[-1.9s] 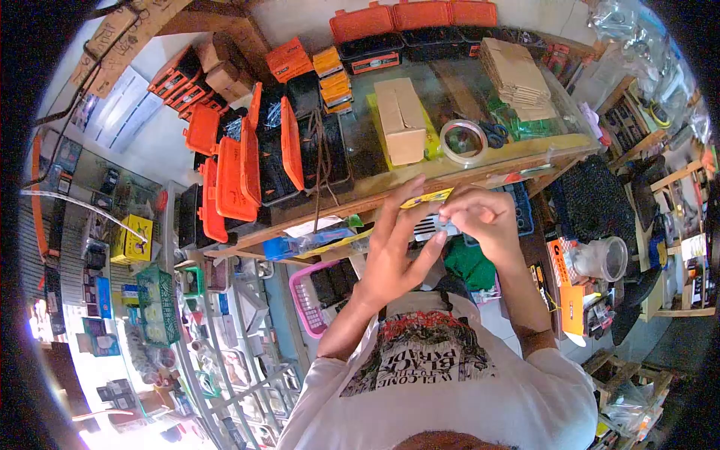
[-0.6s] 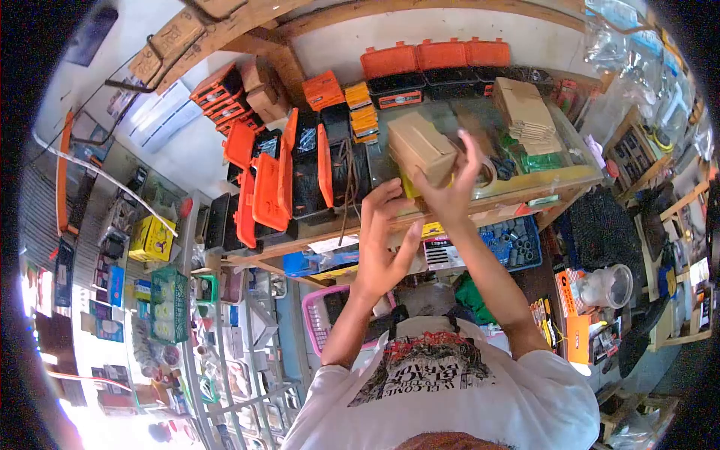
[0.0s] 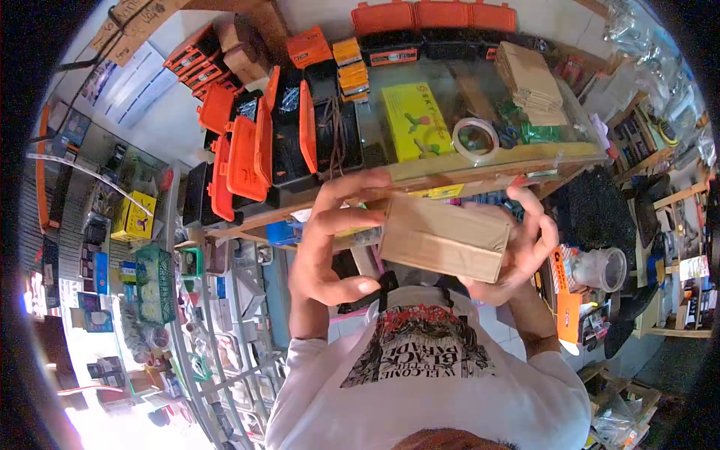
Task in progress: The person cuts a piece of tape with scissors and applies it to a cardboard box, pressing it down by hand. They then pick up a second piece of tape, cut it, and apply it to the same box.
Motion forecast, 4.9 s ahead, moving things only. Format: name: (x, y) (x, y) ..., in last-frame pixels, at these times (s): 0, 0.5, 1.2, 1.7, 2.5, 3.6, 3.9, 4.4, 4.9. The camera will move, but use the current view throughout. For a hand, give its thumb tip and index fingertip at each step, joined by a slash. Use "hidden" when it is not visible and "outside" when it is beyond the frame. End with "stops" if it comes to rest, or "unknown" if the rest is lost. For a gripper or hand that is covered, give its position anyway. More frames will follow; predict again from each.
small brown cardboard box: (443, 238) (409, 272) (392, 299) (396, 317) (398, 330) (389, 337) stops
piece of clear tape: hidden (378, 280) hidden hidden (439, 298) (408, 319) (408, 320) (411, 318) (415, 320)
left hand: (377, 289)/(377, 215) (373, 282)/(394, 226) (380, 335)/(414, 292) (385, 349)/(418, 302) (384, 367)/(418, 316) (381, 370)/(403, 328) (385, 368)/(402, 330) (385, 364)/(403, 318) (380, 369)/(411, 325)
right hand: (460, 283)/(544, 213) (438, 307)/(492, 243) (416, 332)/(434, 258) (429, 346)/(424, 283) (449, 292)/(433, 252) (408, 319)/(404, 294) (407, 319)/(406, 293) (410, 318)/(408, 289) (414, 319)/(415, 292)

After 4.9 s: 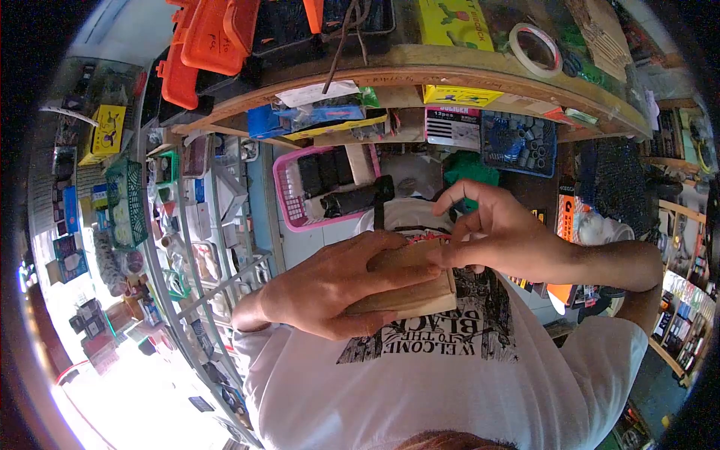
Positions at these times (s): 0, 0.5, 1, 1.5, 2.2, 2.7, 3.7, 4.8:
small brown cardboard box: (405, 281) (405, 282) (404, 285) (405, 286) (404, 290) (401, 296) (406, 313) (524, 371)
piece of clear tape: (439, 262) (447, 264) (447, 270) (447, 273) (438, 278) (430, 288) hidden (562, 384)
left hand: (382, 321)/(435, 271) (382, 324)/(428, 268) (380, 327)/(430, 271) (382, 330)/(433, 278) (381, 322)/(425, 282) (385, 327)/(418, 286) (391, 342)/(418, 292) (485, 403)/(545, 409)
right hand: (438, 260)/(440, 219) (453, 258)/(447, 217) (458, 268)/(450, 233) (446, 281)/(449, 253) (463, 271)/(443, 276) (466, 279)/(442, 289) (466, 296)/(439, 310) (545, 380)/(582, 337)

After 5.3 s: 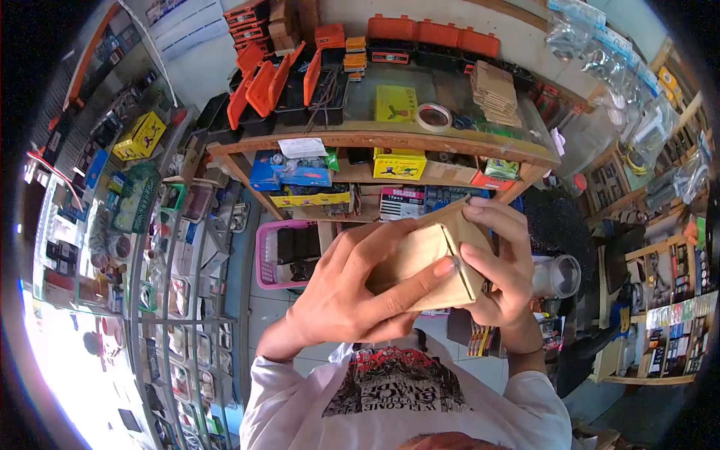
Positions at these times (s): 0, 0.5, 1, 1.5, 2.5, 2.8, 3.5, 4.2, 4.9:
small brown cardboard box: (433, 259) (455, 300) (464, 299) (460, 275) (451, 288) (460, 282) (464, 255) (438, 208) (417, 189)
piece of clear tape: (456, 264) hidden hidden hidden hidden (526, 274) hidden hidden hidden
left hand: (409, 307)/(441, 266) (423, 339)/(468, 309) (430, 342)/(486, 294) (415, 325)/(396, 265) (409, 345)/(411, 301) (417, 338)/(421, 288) (418, 315)/(426, 262) (375, 220)/(385, 176) (368, 179)/(390, 171)
right hand: (440, 300)/(450, 247) (457, 344)/(474, 299) (464, 335)/(531, 267) (473, 316)/(540, 234) (469, 330)/(505, 280) (476, 325)/(519, 264) (481, 307)/(522, 246) (500, 217)/(499, 205) (476, 195)/(479, 160)

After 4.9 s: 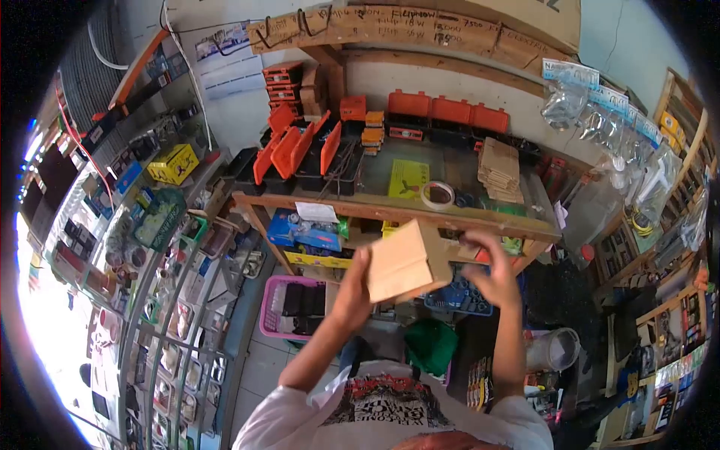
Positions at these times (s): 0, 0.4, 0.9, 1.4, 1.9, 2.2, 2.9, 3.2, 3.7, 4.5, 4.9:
small brown cardboard box: (407, 262) (410, 329) (447, 264) (404, 166) (402, 160) (399, 160) (401, 157) (400, 165) stops
left hand: (363, 249)/(386, 244) (380, 309)/(398, 315) (406, 252)/(407, 229) (394, 159)/(404, 150) (395, 170)/(399, 147) (395, 171)/(397, 157) (392, 167)/(392, 161) (394, 167)/(393, 160) (396, 168)/(393, 163) stops
right hand: (460, 271)/(466, 237) (429, 329)/(431, 308) (474, 247)/(474, 250) (424, 157)/(423, 163) (414, 160)/(417, 148) (419, 167)/(417, 158) (417, 171)/(418, 168) (416, 153)/(413, 151) (413, 152)/(412, 151) (397, 157)/(397, 153) (389, 157)/(388, 153)

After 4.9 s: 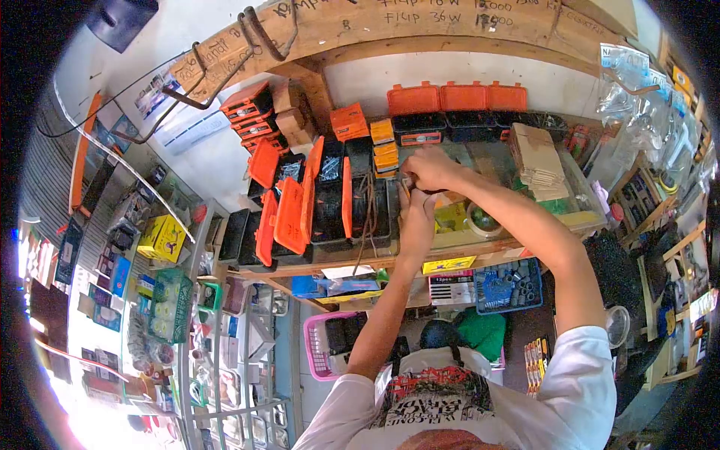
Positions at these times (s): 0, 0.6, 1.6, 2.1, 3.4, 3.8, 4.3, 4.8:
right hand: (416, 180)/(412, 175) (414, 176)/(405, 175) (453, 169)/(450, 167) (459, 176)/(470, 168) (460, 180)/(468, 179) (457, 176)/(463, 175) (458, 195)/(460, 189) (449, 204)/(450, 192)

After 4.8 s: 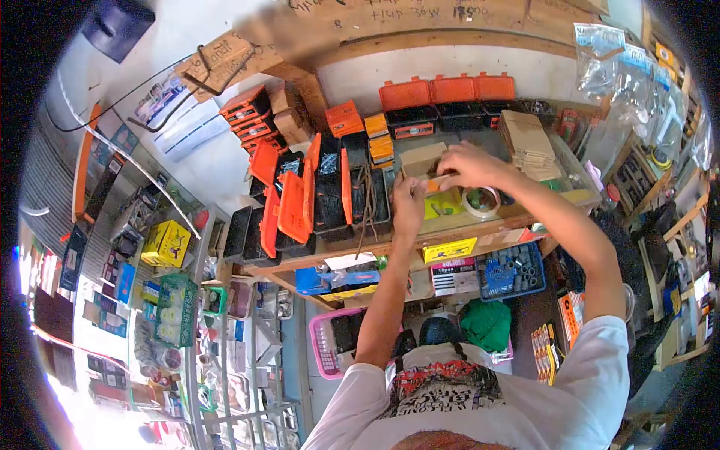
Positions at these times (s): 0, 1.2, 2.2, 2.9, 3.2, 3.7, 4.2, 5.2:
roll of clear tape: (481, 199) (476, 200) (463, 205) stops
left hand: (423, 181)/(418, 183) (454, 224)/(445, 204) (444, 231)/(438, 218) (479, 315)/(479, 311) (479, 339)/(479, 332) (442, 389)/(440, 385) (445, 395)/(444, 389) (488, 382)/(491, 377)
right hand: (444, 188)/(444, 177) (484, 216)/(487, 211) (493, 216)/(492, 207) (517, 303)/(518, 301) (511, 275)/(514, 263) (507, 263)/(509, 263) (506, 264)/(506, 263) (496, 391)/(496, 383)

